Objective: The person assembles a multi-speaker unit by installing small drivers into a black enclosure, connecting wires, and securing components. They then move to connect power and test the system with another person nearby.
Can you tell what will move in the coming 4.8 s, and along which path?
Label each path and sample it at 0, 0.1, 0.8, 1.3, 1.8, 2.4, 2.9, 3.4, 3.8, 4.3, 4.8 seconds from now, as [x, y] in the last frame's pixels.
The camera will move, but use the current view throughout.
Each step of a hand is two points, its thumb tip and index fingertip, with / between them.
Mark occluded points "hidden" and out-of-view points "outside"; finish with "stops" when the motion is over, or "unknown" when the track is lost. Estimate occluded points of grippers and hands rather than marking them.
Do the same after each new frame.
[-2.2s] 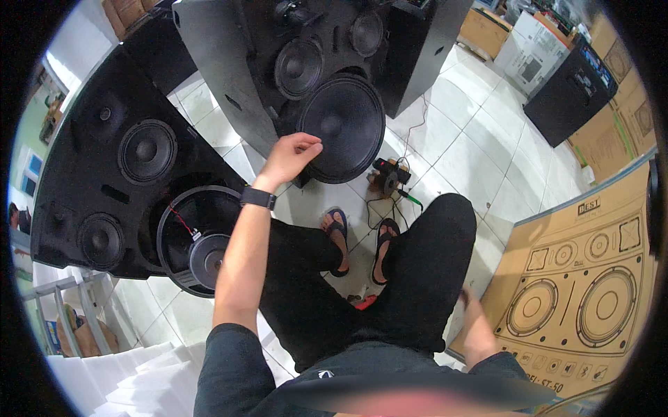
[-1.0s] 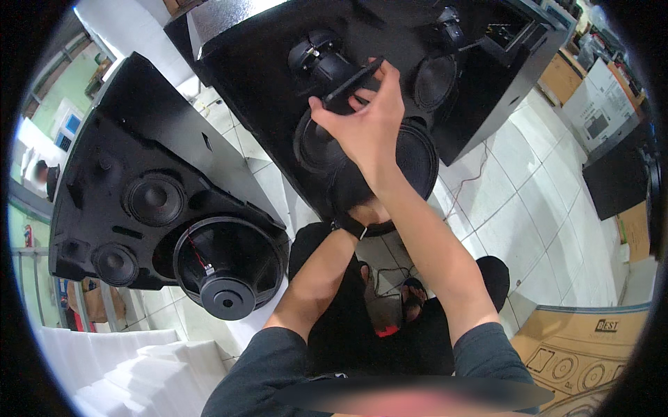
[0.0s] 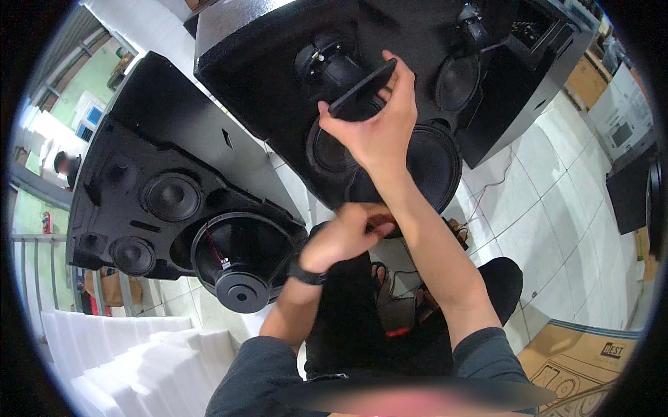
black horn tweeter: [345, 76] [343, 76] [339, 73] [339, 82] [325, 85] [333, 96] [338, 89] [319, 77] [326, 66] [293, 71] [269, 95]
round midrange speaker driver: [330, 148] [330, 148] [330, 148] [330, 148] [330, 148] [330, 148] [330, 148] [330, 148] [330, 148] [330, 148] [349, 133]
left hand: [389, 231]/[393, 220] [348, 198]/[353, 187] [325, 112]/[309, 105] [329, 115]/[315, 123] [323, 120]/[309, 122] [326, 148]/[315, 113] [323, 94]/[327, 72] [311, 114]/[309, 91] [314, 74]/[314, 52] [324, 62]/[320, 36] [314, 98]/[283, 73]
right hand: [328, 107]/[386, 59] [329, 103]/[387, 54] [355, 100]/[315, 64] [329, 129]/[371, 47] [350, 117]/[329, 77] [352, 127]/[330, 119] [361, 124]/[358, 85] [367, 82]/[365, 68] [369, 56]/[368, 40] [473, 168]/[483, 152] [366, 144]/[384, 115]

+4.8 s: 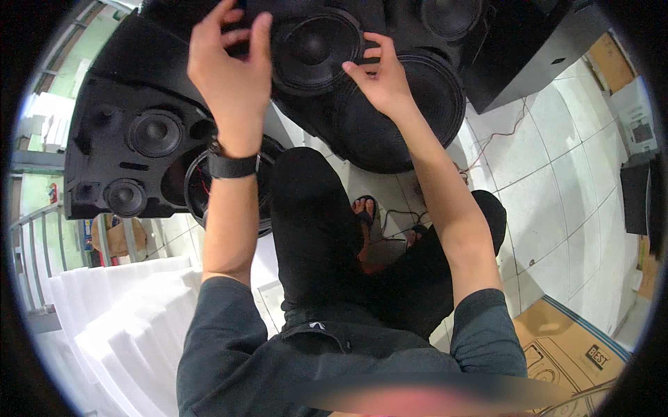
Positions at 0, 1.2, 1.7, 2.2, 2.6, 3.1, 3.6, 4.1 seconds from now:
black horn tweeter: [236, 23] outside stops
round midrange speaker driver: [315, 50] [328, 54] [320, 51] [306, 45] [303, 44] [310, 42] [306, 31] [318, 32]
left hand: [267, 15]/outside [310, 98]/[306, 92] [315, 102]/[311, 92] [319, 104]/[306, 78] [320, 87]/[302, 65] [332, 90]/[317, 65] [353, 96]/[342, 71] [351, 102]/[343, 77]
right hand: [346, 67]/[368, 38] [359, 89]/[370, 49] [367, 95]/[381, 55] [372, 96]/[384, 58] [369, 97]/[379, 56] [366, 95]/[381, 55] [393, 54]/[377, 45] [389, 54]/[372, 45]

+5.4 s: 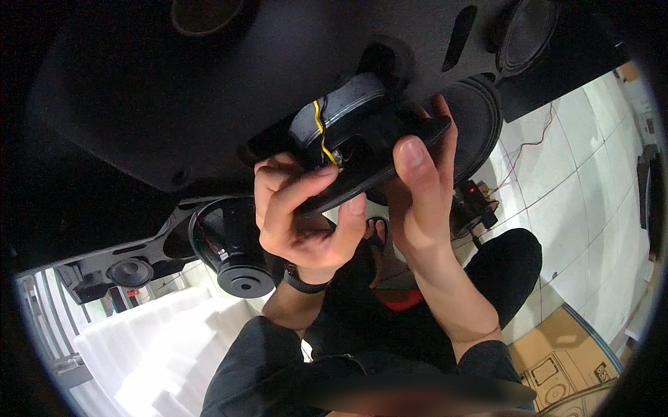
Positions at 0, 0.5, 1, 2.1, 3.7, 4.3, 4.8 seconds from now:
black horn tweeter: [204, 21] [204, 21] [204, 21] [204, 21] [204, 21] [204, 21] [255, 13]
round midrange speaker driver: [358, 141] [367, 132] [381, 148] [380, 136] [394, 189] stops
round midrange speaker driver: [526, 34] [526, 34] [526, 34] [526, 34] [501, 21] [518, 40] [518, 40]
left hand: [359, 193]/[329, 170] [354, 197]/[319, 176] [388, 196]/[374, 181] [389, 209]/[370, 203] unknown
right hand: [385, 143]/[428, 97] [380, 147]/[430, 100] [441, 134]/[429, 91] [447, 148]/[436, 104] [526, 50]/[525, 40] unknown

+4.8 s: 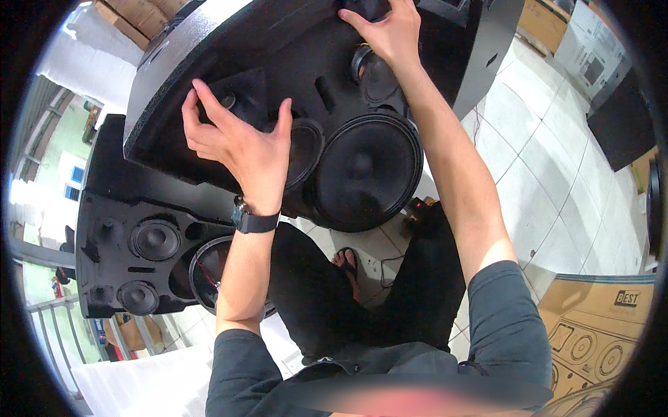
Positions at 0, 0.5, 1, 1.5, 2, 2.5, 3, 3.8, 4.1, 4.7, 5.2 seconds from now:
black horn tweeter: [236, 102] [233, 110] [218, 103] [231, 95] [228, 93] [224, 93] [225, 96] [224, 102] stops
round midrange speaker driver: [376, 76] [376, 76] [376, 76] [376, 76] [376, 76] [376, 76] [376, 76] [383, 70] [382, 74] [390, 89] [391, 89]
left hand: [278, 103]/[200, 77] [251, 125]/[219, 84] [251, 119]/[245, 69] [245, 120]/[235, 82] [243, 112]/[219, 84] [238, 119]/[235, 99] [242, 118]/[241, 103] [373, 93]/[367, 68] [372, 109]/[371, 92] [369, 127]/[371, 121] [368, 129]/[369, 122]
right hand: [346, 14]/outside [347, 19]/outside [348, 21]/outside [348, 18]/outside [346, 16]/outside [348, 16]/outside [356, 13]/outside [395, 42]/[410, 61] [400, 60]/[408, 59] [404, 95]/[423, 66] [408, 102]/[428, 66]

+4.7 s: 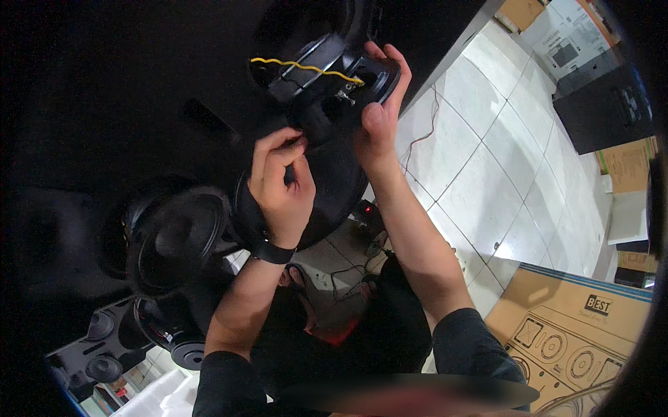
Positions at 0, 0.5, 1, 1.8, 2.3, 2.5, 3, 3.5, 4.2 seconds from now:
round midrange speaker driver: [334, 89] [336, 88] [334, 86] [361, 70] [361, 70] [362, 68] [354, 69] [351, 67] [338, 74]
left hand: [298, 149]/[300, 145] [297, 152]/[298, 146] [300, 148]/[298, 136] [349, 78]/[349, 61] [352, 77]/[351, 68] [348, 77]/[353, 63] [342, 79]/[349, 64] [352, 73]/[355, 61] [324, 70]/[323, 56]
right hand: [361, 106]/[389, 46] [369, 124]/[400, 47] [352, 96]/[393, 50] [353, 86]/[389, 45] [350, 83]/[384, 45] [351, 83]/[384, 45] [352, 83]/[387, 43] [346, 81]/[383, 45] [341, 77]/[388, 44]

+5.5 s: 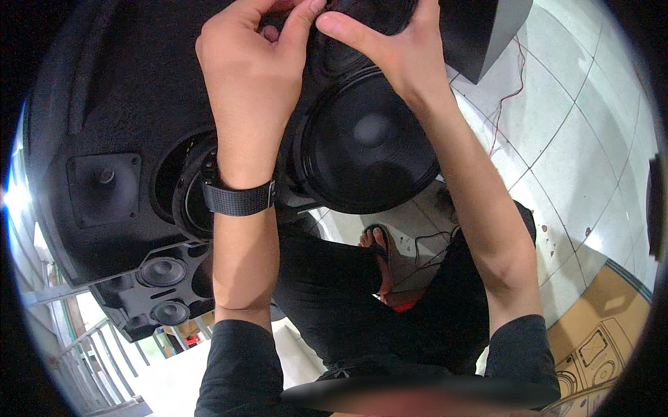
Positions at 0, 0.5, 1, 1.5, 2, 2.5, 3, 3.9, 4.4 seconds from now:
round midrange speaker driver: [360, 19] [360, 17] [374, 13] [374, 11] [355, 4] [340, 5] [350, 9] hidden hidden
left hand: outside outside outside [317, 28]/outside [361, 72]/[345, 63] [339, 46]/[338, 43] [367, 47]/[356, 52] [347, 178]/[343, 190] [349, 179]/[332, 182]
right hand: [320, 30]/outside [315, 24]/outside [331, 49]/outside [331, 46]/outside outside outside outside [442, 92]/[465, 86] [457, 118]/[481, 99]

